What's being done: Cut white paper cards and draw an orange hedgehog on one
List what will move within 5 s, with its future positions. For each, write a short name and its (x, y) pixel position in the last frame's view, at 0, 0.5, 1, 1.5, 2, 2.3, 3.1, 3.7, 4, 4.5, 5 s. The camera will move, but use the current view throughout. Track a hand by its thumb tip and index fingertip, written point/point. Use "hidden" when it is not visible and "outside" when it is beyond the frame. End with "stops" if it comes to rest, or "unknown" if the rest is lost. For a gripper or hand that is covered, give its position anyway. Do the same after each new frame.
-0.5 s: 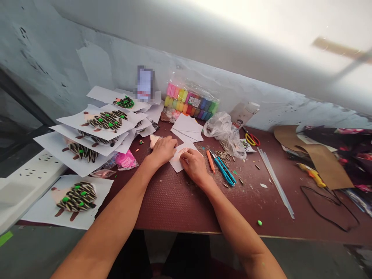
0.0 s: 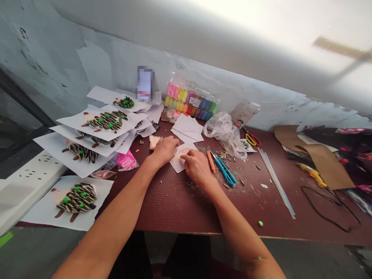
right hand: (185, 159)/(179, 159) (188, 162)/(181, 160) (186, 163)/(181, 163) (185, 165)/(180, 164) (184, 166)/(181, 167) (186, 166)/(179, 165) (187, 165)/(179, 162) (190, 163)/(182, 162) (189, 166)/(179, 162) stops

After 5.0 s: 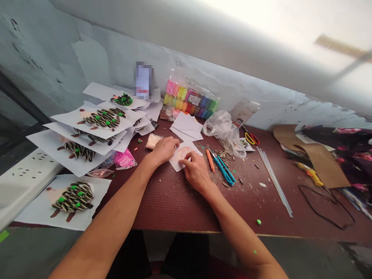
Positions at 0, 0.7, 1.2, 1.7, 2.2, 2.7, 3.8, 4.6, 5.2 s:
white card with orange hedgehog drawing: (184, 155) (185, 155) (184, 155) (183, 156) (177, 156) stops
right hand: (186, 164)/(177, 164) (185, 164)/(178, 164) (187, 164)/(179, 162) (198, 159)/(193, 149) (194, 160)/(188, 157) (189, 159)/(187, 162) (192, 157)/(190, 162) (181, 154)/(178, 156) (176, 160)/(173, 156)

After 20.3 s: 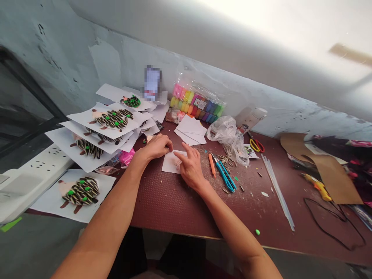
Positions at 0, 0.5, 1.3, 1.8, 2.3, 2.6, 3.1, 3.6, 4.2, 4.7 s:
small packet of peach clay: (149, 139) hidden hidden hidden hidden hidden hidden hidden (158, 143) (162, 142)
left hand: (167, 149)/(171, 152) (167, 147)/(170, 149) (166, 148)/(169, 151) (166, 145)/(171, 147) (163, 136)/(168, 137) (163, 138)/(167, 139) (160, 136)/(164, 137) (162, 138)/(164, 137) (158, 146)/(163, 136) (160, 144)/(164, 136)
right hand: (183, 162)/(172, 154) (191, 156)/(186, 156) (174, 169)/(172, 169) (195, 155)/(191, 154) (205, 155)/(200, 146) (205, 155)/(200, 148) (207, 154)/(205, 154) (209, 155)/(202, 149) (205, 149)/(201, 150) (203, 151)/(197, 149)

